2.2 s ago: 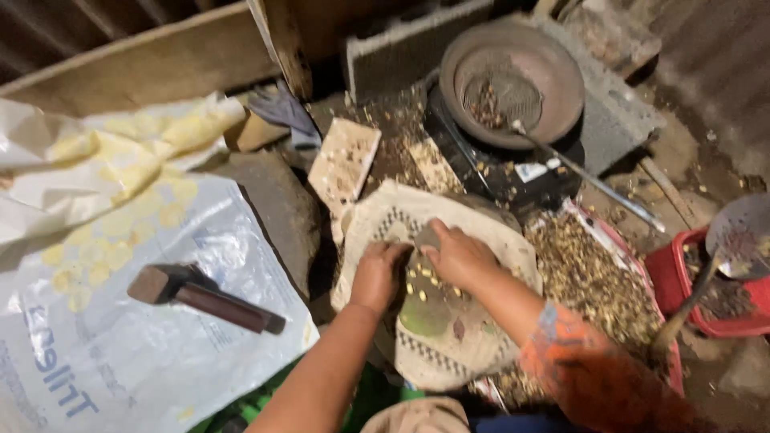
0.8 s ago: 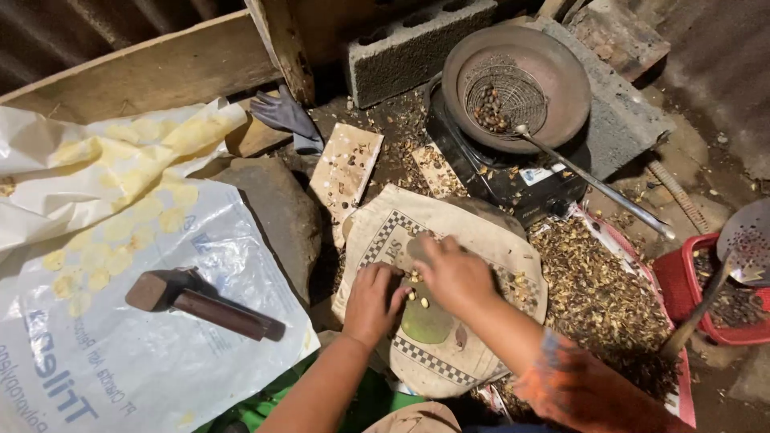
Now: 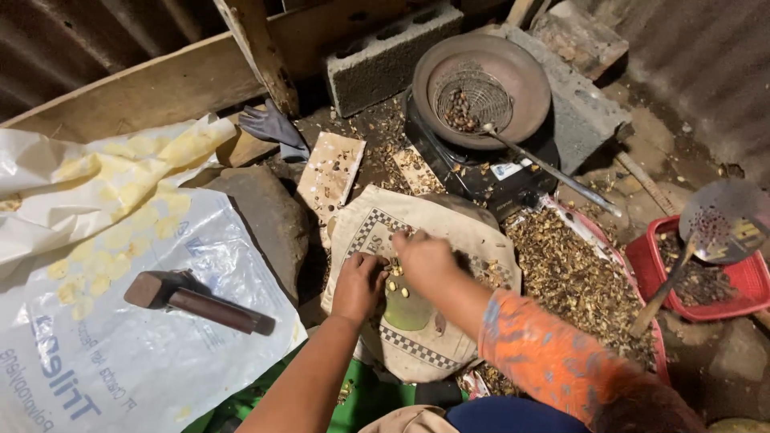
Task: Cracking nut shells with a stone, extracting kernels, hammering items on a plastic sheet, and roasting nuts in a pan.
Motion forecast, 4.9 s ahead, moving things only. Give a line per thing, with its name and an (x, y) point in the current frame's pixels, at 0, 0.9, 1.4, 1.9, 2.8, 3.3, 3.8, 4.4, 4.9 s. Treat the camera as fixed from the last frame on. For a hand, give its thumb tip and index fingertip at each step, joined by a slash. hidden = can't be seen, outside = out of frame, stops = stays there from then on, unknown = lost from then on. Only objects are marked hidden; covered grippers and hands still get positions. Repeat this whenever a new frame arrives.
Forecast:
rounded gray stone: (405, 243) (427, 242) (451, 249) (493, 259) stops
handful of pale nut kernels: (396, 279) (396, 279) (396, 279) (396, 279) (396, 279) (396, 279) (398, 267) (372, 279) (390, 288)
left hand: (388, 275)/(384, 265) (461, 410)/(483, 409) (428, 421)/(444, 420) (418, 410)/(412, 413) (406, 274)/(412, 265) (375, 273)/(377, 268) (387, 297)/(396, 276) (368, 267)/(375, 277) (374, 270)/(393, 275)
right hand: (407, 255)/(408, 234) (430, 253)/(426, 230) (449, 258)/(443, 233) (400, 268)/(401, 262) (442, 289)/(446, 283) (417, 268)/(415, 265) (404, 261)/(402, 254) (422, 282)/(420, 273) (410, 278)/(399, 271)

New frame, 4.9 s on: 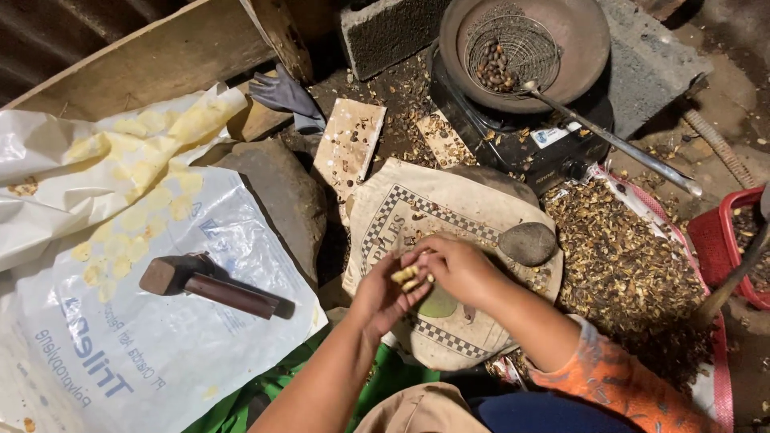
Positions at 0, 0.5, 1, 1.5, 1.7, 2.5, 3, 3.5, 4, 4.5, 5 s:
short metal hammer: (199, 284) (199, 284) (199, 284) (185, 287) (221, 281) (115, 245) (153, 248) (164, 253) (144, 240) (52, 245) (107, 268)
handful of pale nut kernels: (407, 278) (395, 287) (78, 227) (62, 281) (59, 284) (48, 295) (42, 301) hidden hidden hidden (19, 330)
left hand: (390, 254)/(412, 258) (393, 263)/(407, 267) (169, 167)/(194, 169) (143, 263)/(142, 252) (141, 269)/(136, 260) (157, 260)/(151, 257) (145, 273)/(141, 271) (136, 281)/(131, 273) (133, 291)/(127, 283) (158, 271)/(148, 272) (128, 291)/(119, 279)
right hand: (429, 264)/(418, 256) (433, 270)/(430, 268) (428, 230)/(423, 214) (202, 300)/(217, 280) (230, 291)/(247, 278) (122, 252)/(159, 249) (159, 258)/(189, 240) (169, 261)/(197, 235) (149, 255)/(185, 233) (80, 257)/(106, 258) (115, 276)/(156, 264)

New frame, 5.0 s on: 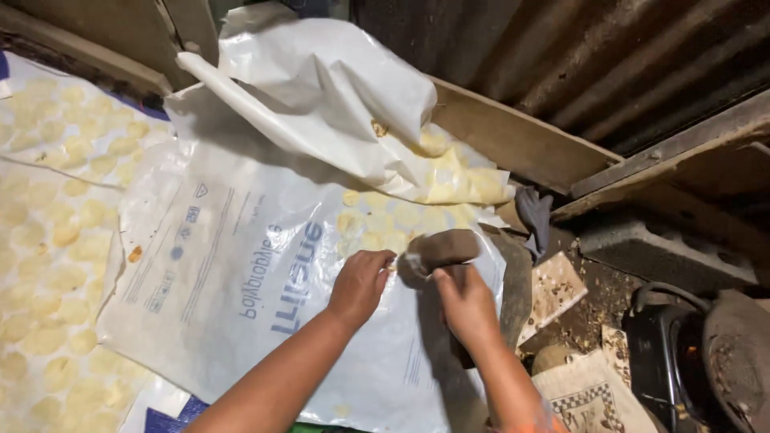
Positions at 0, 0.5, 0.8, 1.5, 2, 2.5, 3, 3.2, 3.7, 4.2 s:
short metal hammer: (450, 269) (428, 271) (425, 285) (417, 277) (434, 262) (447, 253) (404, 258) (382, 276) (366, 275) (427, 256)
handful of pale nut kernels: (389, 269) hidden hidden hidden hidden hidden hidden (332, 273) hidden hidden
left hand: (386, 267)/(393, 254) (391, 303)/(380, 266) (367, 265)/(366, 258) (353, 271)/(355, 264) (372, 266)/(369, 261) (367, 266)/(375, 240) (341, 284)/(347, 273) (333, 277)/(333, 268) (324, 279)/(331, 269) (341, 270)/(344, 266)
right hand: (434, 273)/(451, 284) (411, 282)/(433, 279) (418, 286)/(439, 285) (406, 282)/(429, 279) (417, 273)/(423, 281) (429, 260)/(437, 282) (391, 265)/(414, 266) (377, 284)/(400, 277) (370, 293)/(392, 288) (415, 268)/(424, 272)

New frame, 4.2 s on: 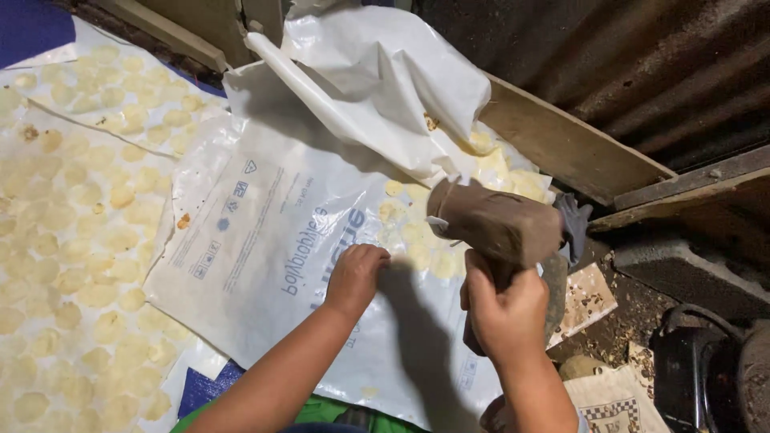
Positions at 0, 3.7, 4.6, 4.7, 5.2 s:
short metal hammer: (496, 253) hidden (503, 330) stops
left hand: (383, 258)/(386, 254) (597, 379)/(576, 375) outside outside outside
right hand: (470, 264)/(479, 268) outside outside outside outside

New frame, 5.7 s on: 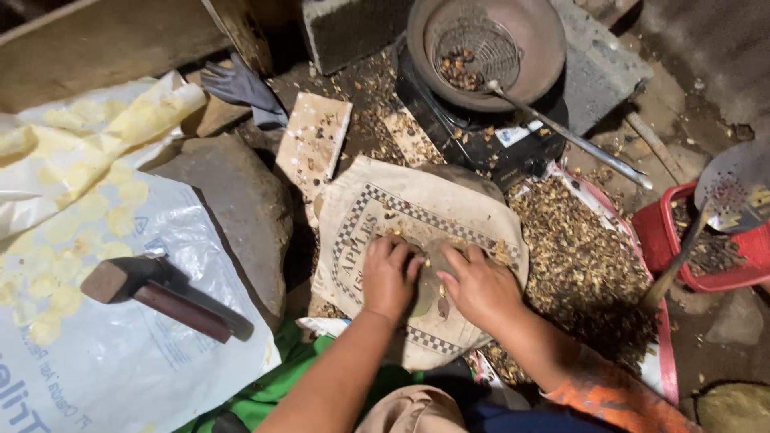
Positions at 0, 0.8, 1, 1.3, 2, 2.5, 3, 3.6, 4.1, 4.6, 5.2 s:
rounded gray stone: (446, 256) (439, 253) (424, 247) (428, 250) (411, 241) (436, 233) (418, 241) (445, 237) (467, 234) stops
handful of roasted nuts and kernels: (425, 262) (413, 265) stops
left hand: (422, 260)/(414, 254) (413, 261)/(408, 256) (409, 265)/(402, 246) (393, 264)/(395, 249) (377, 271)/(373, 249) (386, 251)/(383, 249) (428, 307)/(430, 298) (453, 431)/(487, 428) (415, 428)/(454, 415) (417, 419)/(439, 412) (420, 414)/(430, 409)
right hand: (445, 278)/(443, 250) (427, 273)/(421, 251) (427, 259)/(423, 228) (428, 264)/(430, 238) (412, 256)/(409, 225) (433, 246)/(437, 217) (422, 255)/(409, 224) (438, 257)/(414, 243) (430, 262)/(418, 263) (430, 259)/(431, 261) (444, 242)/(439, 233)

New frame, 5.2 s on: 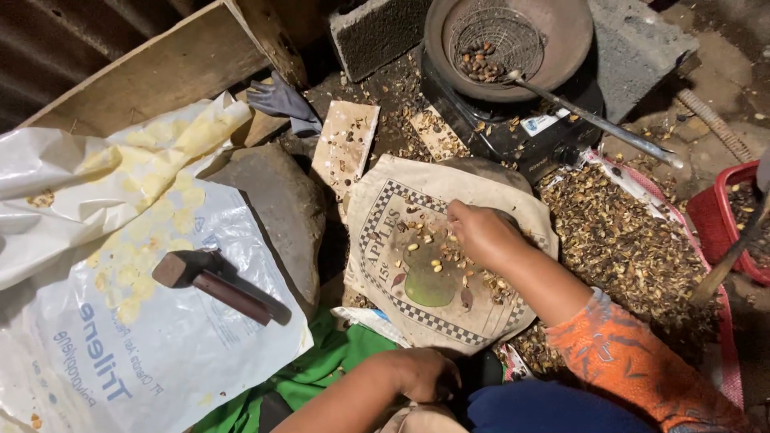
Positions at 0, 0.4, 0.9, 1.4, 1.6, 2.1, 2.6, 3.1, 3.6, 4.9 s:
short metal hammer: (206, 283) (206, 283) (206, 283) (206, 283) (206, 283) (206, 283) (206, 283) (203, 289) (257, 267) (224, 198)
handful of roasted nuts and kernels: (426, 255) (426, 255) (426, 255) (423, 241) (434, 260) (396, 274) (332, 245) (198, 267) (85, 286) (146, 239)
left hand: (440, 397)/(452, 394) (439, 387)/(450, 380) (432, 390)/(442, 378) (413, 255)/(410, 236) (409, 254)/(413, 247) (396, 258)/(406, 261) (346, 209)/(360, 201) (97, 281)/(111, 268) (135, 279)/(133, 272) (190, 230)/(188, 224)
right hand: (455, 229)/(452, 221) (451, 240)/(437, 239) (459, 250)/(449, 233) (439, 269)/(429, 266) (447, 268)/(441, 255) (430, 251)/(422, 241) (413, 230)/(400, 214) (206, 319)/(218, 287) (252, 284)/(257, 252) (207, 216)/(237, 205)

